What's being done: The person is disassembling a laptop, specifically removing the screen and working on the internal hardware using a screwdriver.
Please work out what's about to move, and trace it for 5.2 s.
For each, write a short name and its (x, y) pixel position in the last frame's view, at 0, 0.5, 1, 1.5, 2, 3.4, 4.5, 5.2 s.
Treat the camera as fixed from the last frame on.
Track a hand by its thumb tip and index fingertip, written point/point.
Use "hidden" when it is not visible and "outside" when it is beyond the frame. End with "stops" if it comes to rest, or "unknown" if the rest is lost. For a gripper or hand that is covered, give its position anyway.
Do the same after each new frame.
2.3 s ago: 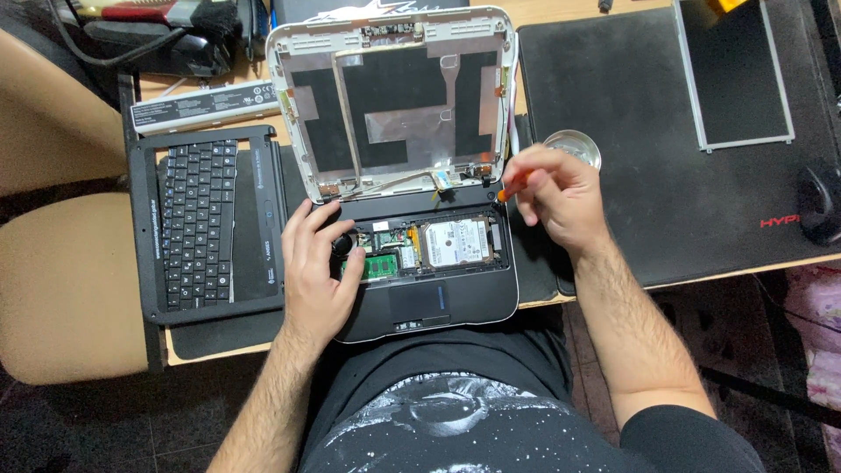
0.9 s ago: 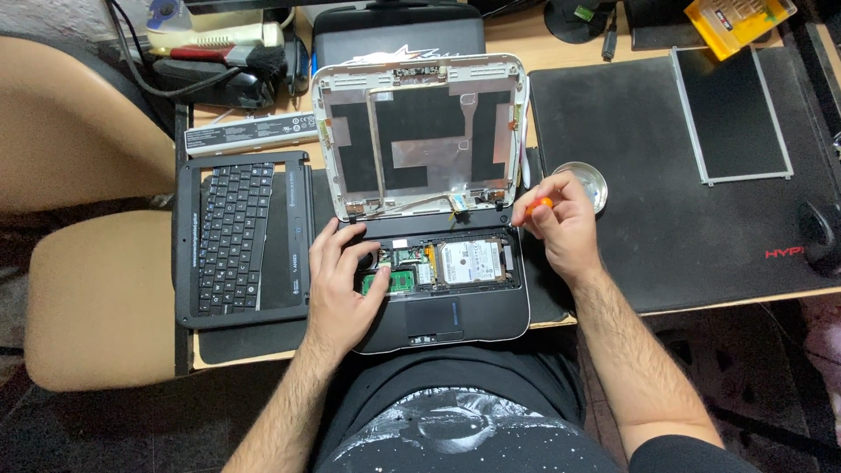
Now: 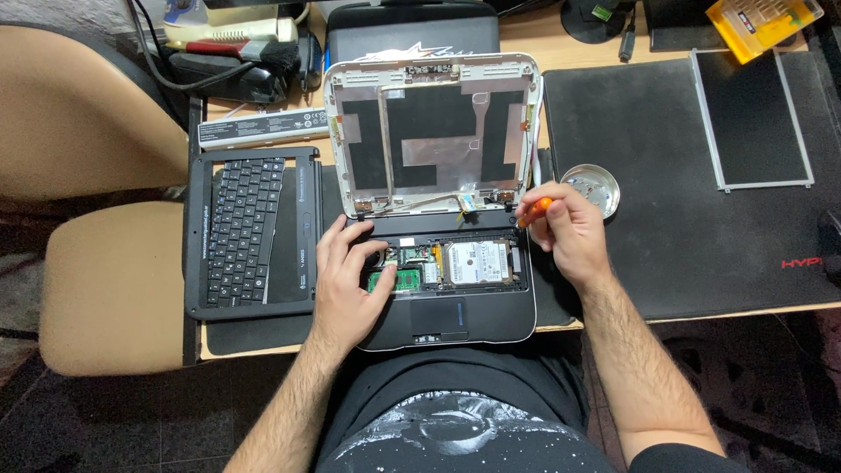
orange-handled screwdriver: (534, 212) (530, 209) (606, 196) (666, 180) (624, 187) (422, 242) (430, 229) (427, 224)
left hand: (392, 265)/(385, 244) (391, 264)/(386, 246) (392, 266)/(386, 248) (392, 265)/(386, 250) (393, 265)/(387, 249) (413, 284)/(413, 261) stops
right hand: (556, 198)/(532, 198) (536, 209)/(517, 191) (642, 199)/(619, 173) (655, 169)/(656, 174) (600, 182)/(606, 181) (415, 246)/(406, 227) (419, 235)/(420, 219) (428, 218)/(414, 202)

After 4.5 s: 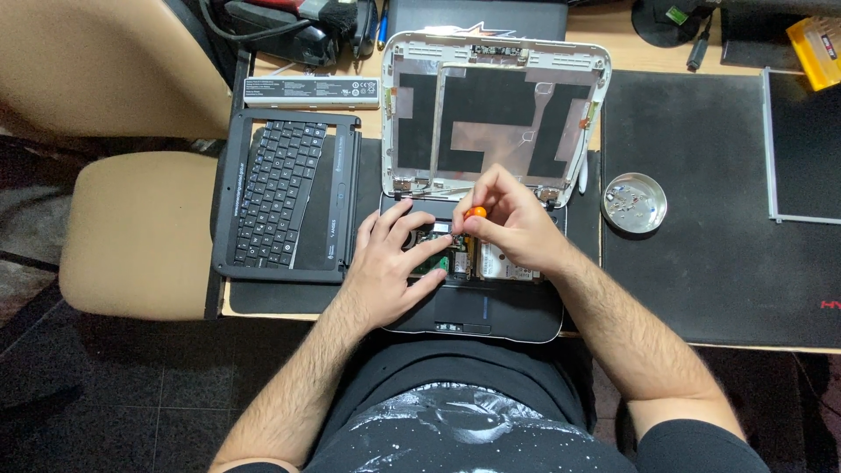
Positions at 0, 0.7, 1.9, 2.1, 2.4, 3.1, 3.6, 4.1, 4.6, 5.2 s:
right hand: (460, 221)/(464, 205) (472, 205)/(459, 186) (462, 215)/(457, 204) (469, 206)/(450, 195) (465, 207)/(463, 198) (463, 218)/(456, 193) (462, 210)/(451, 200) (464, 211)/(444, 199) (454, 220)/(453, 197) (460, 208)/(455, 189)

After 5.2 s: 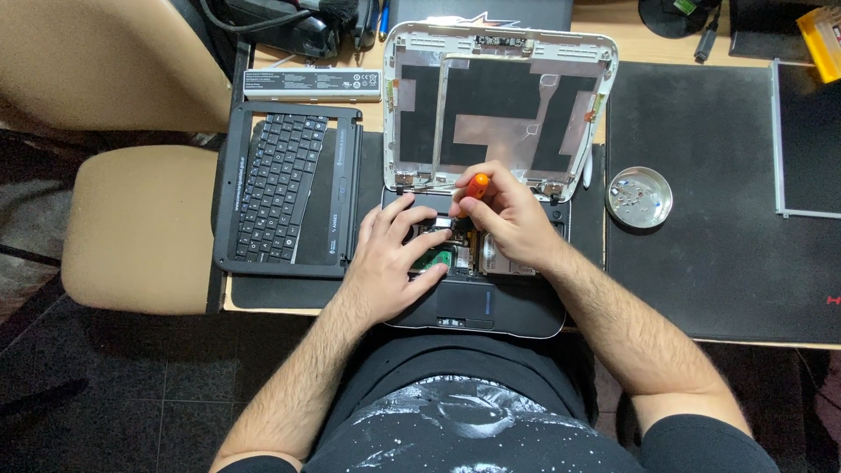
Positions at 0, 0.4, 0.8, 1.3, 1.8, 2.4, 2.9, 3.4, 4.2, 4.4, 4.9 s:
orange-handled screwdriver: (470, 196) (550, 200) (720, 199) (638, 200) (395, 182) (399, 183) (386, 198) (387, 193) (384, 189) (396, 188) (389, 188)
left hand: (446, 266)/(449, 237) (443, 265)/(439, 229) (426, 247)/(407, 201) (402, 243)/(378, 212) (402, 246)/(390, 228) (402, 246)/(392, 227) (400, 247)/(395, 218) stops
right hand: (462, 203)/(457, 183) (560, 195)/(551, 178) (711, 192)/(719, 191) (611, 196)/(628, 193) (389, 194)/(384, 180) (397, 196)/(387, 177) (382, 190)/(359, 184) (378, 200)/(383, 180) (388, 175)/(366, 165) (383, 187)/(384, 175) (392, 173)/(369, 175)

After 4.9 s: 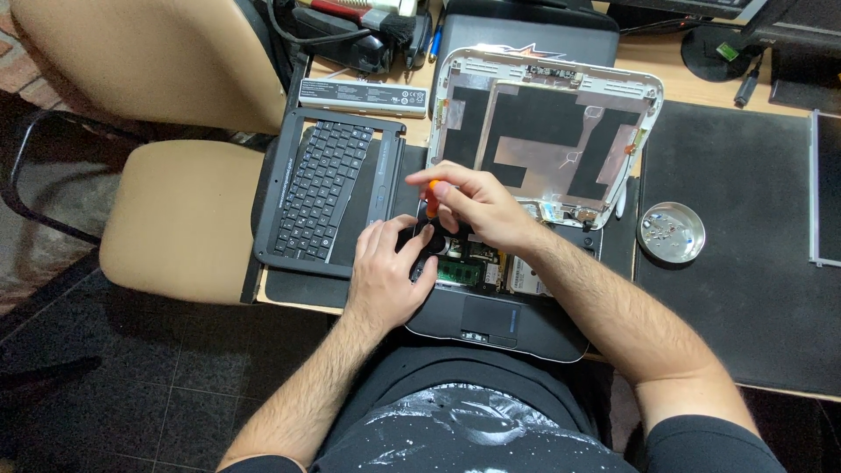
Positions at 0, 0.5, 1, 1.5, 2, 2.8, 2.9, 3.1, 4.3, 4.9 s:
right hand: (438, 186)/(415, 186) (428, 201)/(429, 176) (429, 194)/(427, 184) (441, 182)/(416, 188) (424, 209)/(425, 175) (429, 194)/(426, 185) (428, 195)/(425, 185) (432, 195)/(425, 190) (441, 192)/(431, 171) (441, 186)/(418, 170)

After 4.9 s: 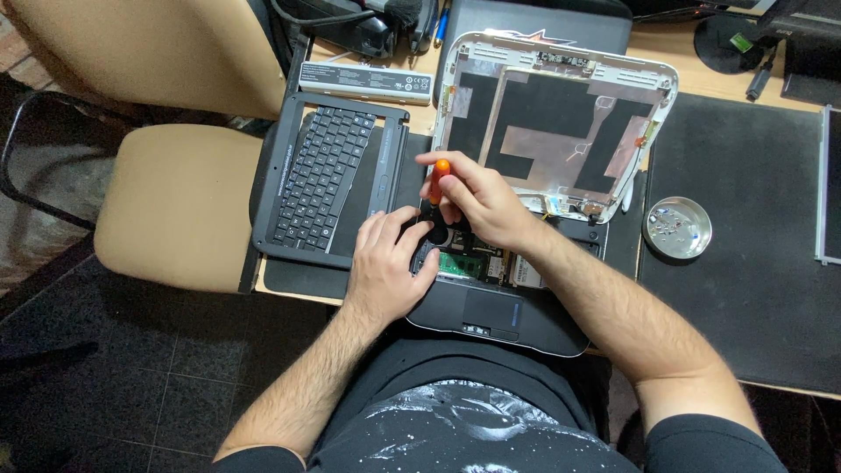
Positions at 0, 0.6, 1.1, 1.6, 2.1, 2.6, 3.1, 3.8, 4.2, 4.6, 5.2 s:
orange-handled screwdriver: (438, 184) (486, 182) (765, 242) (742, 249) (631, 297) (613, 300) (614, 310) (616, 305) (611, 306) (615, 303) (624, 312)
right hand: (445, 176)/(421, 159) (495, 180)/(482, 164) (742, 228)/(760, 234) (713, 237)/(716, 243) (599, 297)/(621, 274) (587, 298)/(614, 278) (596, 315)/(621, 300) (623, 309)/(622, 298) (635, 309)/(623, 311) (624, 306)/(608, 290) (606, 317)/(628, 304)

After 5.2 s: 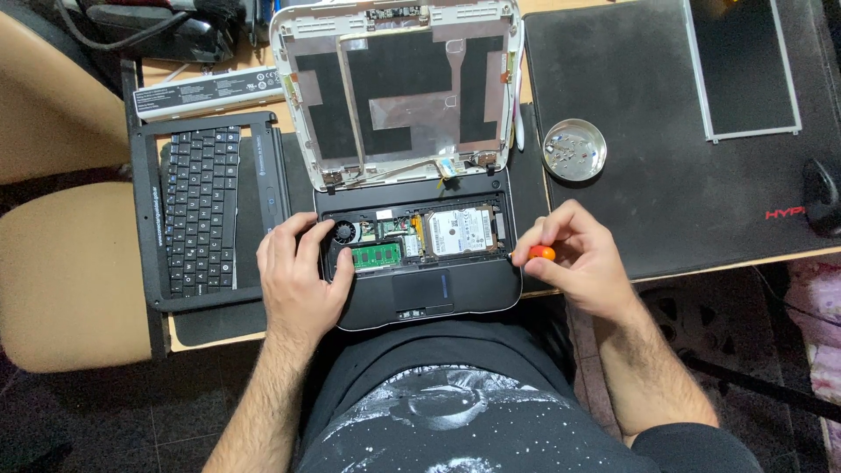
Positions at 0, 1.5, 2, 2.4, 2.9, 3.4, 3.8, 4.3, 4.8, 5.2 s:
orange-handled screwdriver: (537, 254) (536, 249) (530, 246) (526, 246) (555, 228) (644, 130) (645, 131) (511, 209) (444, 220) (415, 252)
right hand: (522, 264)/(540, 244) (536, 258)/(536, 227) (525, 255)/(526, 235) (503, 256)/(499, 232) (541, 230)/(539, 211) (611, 120)/(610, 130) (620, 120)/(627, 123) (485, 215)/(475, 217) (436, 227)/(454, 191) (408, 258)/(408, 243)

